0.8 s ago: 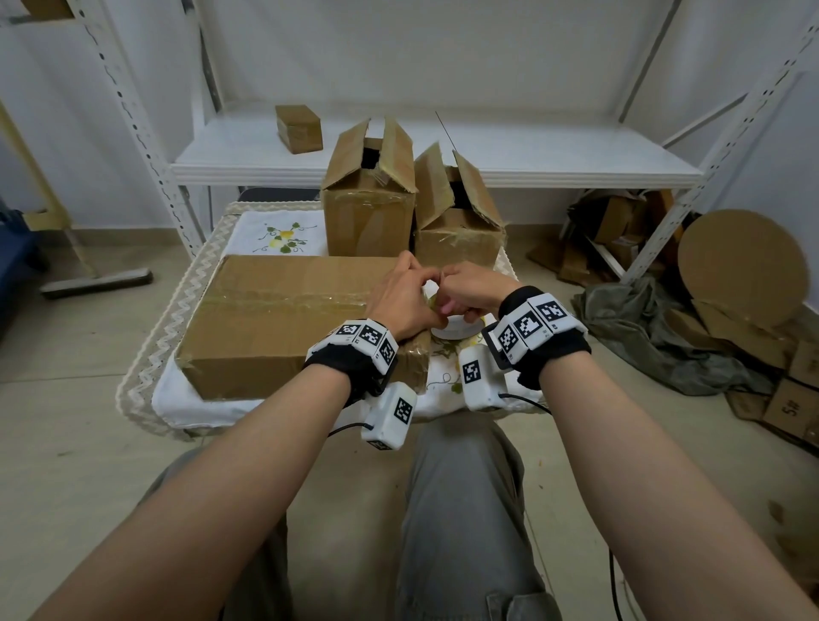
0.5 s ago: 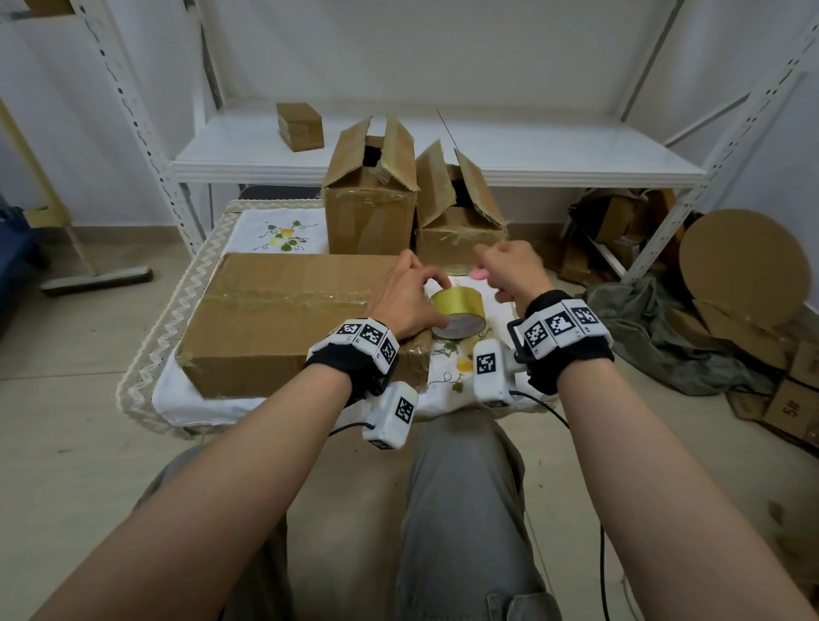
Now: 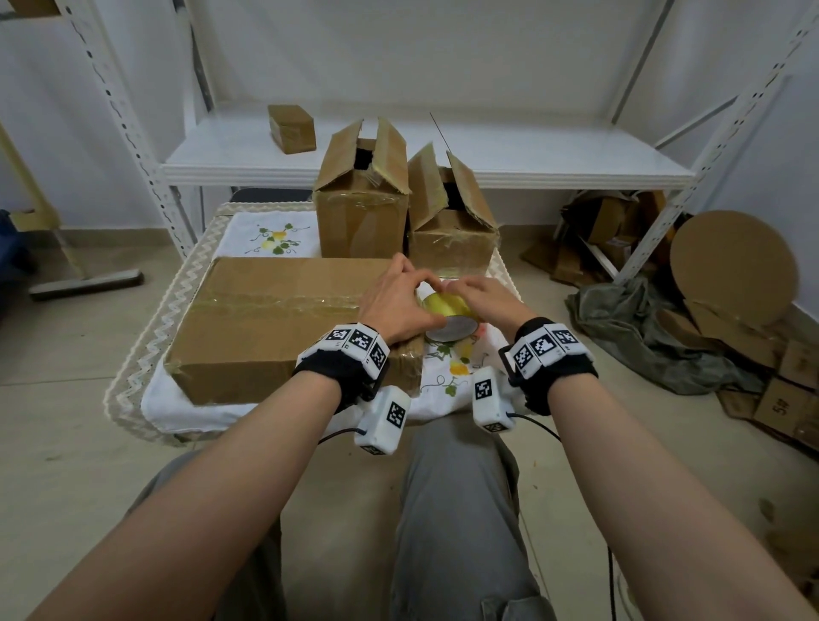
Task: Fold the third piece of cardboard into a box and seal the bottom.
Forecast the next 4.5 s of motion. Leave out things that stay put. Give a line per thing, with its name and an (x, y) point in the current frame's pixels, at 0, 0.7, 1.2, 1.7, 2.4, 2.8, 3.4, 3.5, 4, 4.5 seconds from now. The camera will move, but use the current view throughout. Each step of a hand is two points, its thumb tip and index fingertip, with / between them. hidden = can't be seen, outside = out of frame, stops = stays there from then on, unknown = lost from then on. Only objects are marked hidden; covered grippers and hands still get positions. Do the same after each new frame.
wide taped cardboard box: (293, 325) (293, 325) (317, 324) (308, 326) (310, 328) (288, 292) (159, 211) (167, 197) (220, 201) (239, 231)
yellow tape roll: (450, 316) (457, 299) (459, 326) stops
small pink cutter: (481, 329) (475, 327) hidden hidden hidden hidden (470, 317) stops
left hand: (448, 315)/(441, 291) (422, 310)/(421, 276) (290, 265)/(257, 242) (270, 291)/(237, 285) (264, 286)/(207, 281) (199, 208)/(170, 245) (99, 149)/(137, 192) (90, 157)/(129, 185) (160, 232)/(196, 240) (167, 236)/(194, 250)
right hand: (444, 283)/(443, 294) (449, 287)/(452, 288) (412, 295)/(429, 287) (415, 293)/(413, 286) (407, 295)/(412, 312) (365, 242)/(365, 260) (200, 276)/(221, 164) (191, 274)/(200, 169) (229, 273)/(181, 217) (224, 253)/(214, 235)

